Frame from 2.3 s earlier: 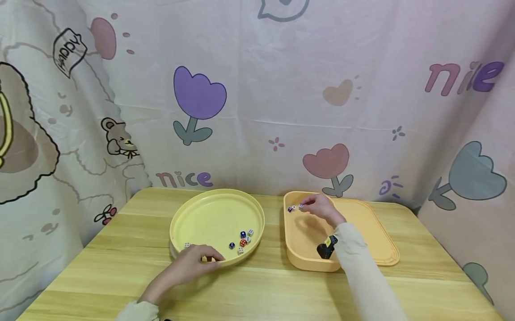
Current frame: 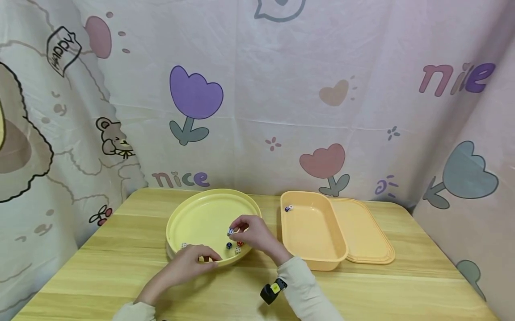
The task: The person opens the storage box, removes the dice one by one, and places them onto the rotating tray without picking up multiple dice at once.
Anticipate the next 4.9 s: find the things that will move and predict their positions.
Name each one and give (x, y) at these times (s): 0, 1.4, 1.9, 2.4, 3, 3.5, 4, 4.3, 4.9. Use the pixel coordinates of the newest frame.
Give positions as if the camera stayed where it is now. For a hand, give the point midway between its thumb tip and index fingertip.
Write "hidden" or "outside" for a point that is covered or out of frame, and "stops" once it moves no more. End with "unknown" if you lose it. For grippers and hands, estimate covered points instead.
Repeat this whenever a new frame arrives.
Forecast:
white die: (230, 232) (233, 253) stops
white die: (291, 207) (291, 207) (291, 207) (291, 207) (291, 207) (291, 207) (290, 208) (292, 208) (293, 186)
right hand: (224, 237) (225, 236) (244, 208) (271, 176) (287, 196) (288, 209) (287, 212) (288, 210) (289, 190)

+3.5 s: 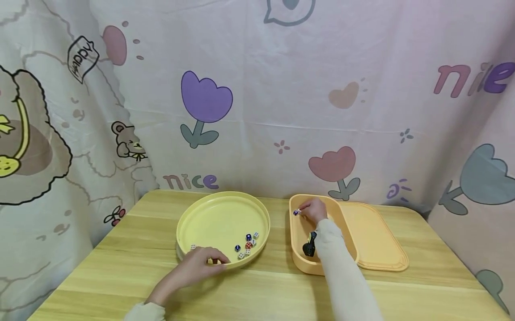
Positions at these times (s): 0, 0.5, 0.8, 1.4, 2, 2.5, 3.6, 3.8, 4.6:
white die: (299, 211) (298, 211) (301, 211) (301, 189) (288, 200) (279, 212) (259, 236) stops
right hand: (296, 212) (296, 215) (297, 213) (297, 193) (283, 204) (272, 214) (255, 227) stops

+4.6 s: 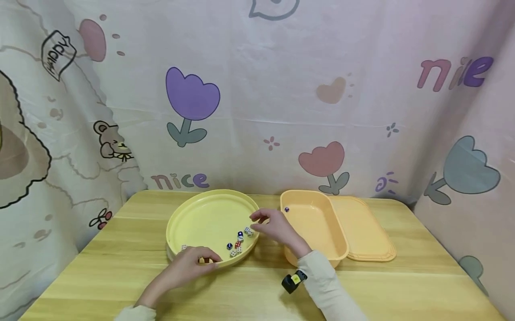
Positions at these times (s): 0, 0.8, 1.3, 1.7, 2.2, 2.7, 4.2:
blue die: (286, 210) (286, 210) hidden hidden hidden (302, 192) (262, 221)
right hand: (246, 222) (282, 194) (283, 209) (283, 213) (290, 205) (298, 193) (256, 225)

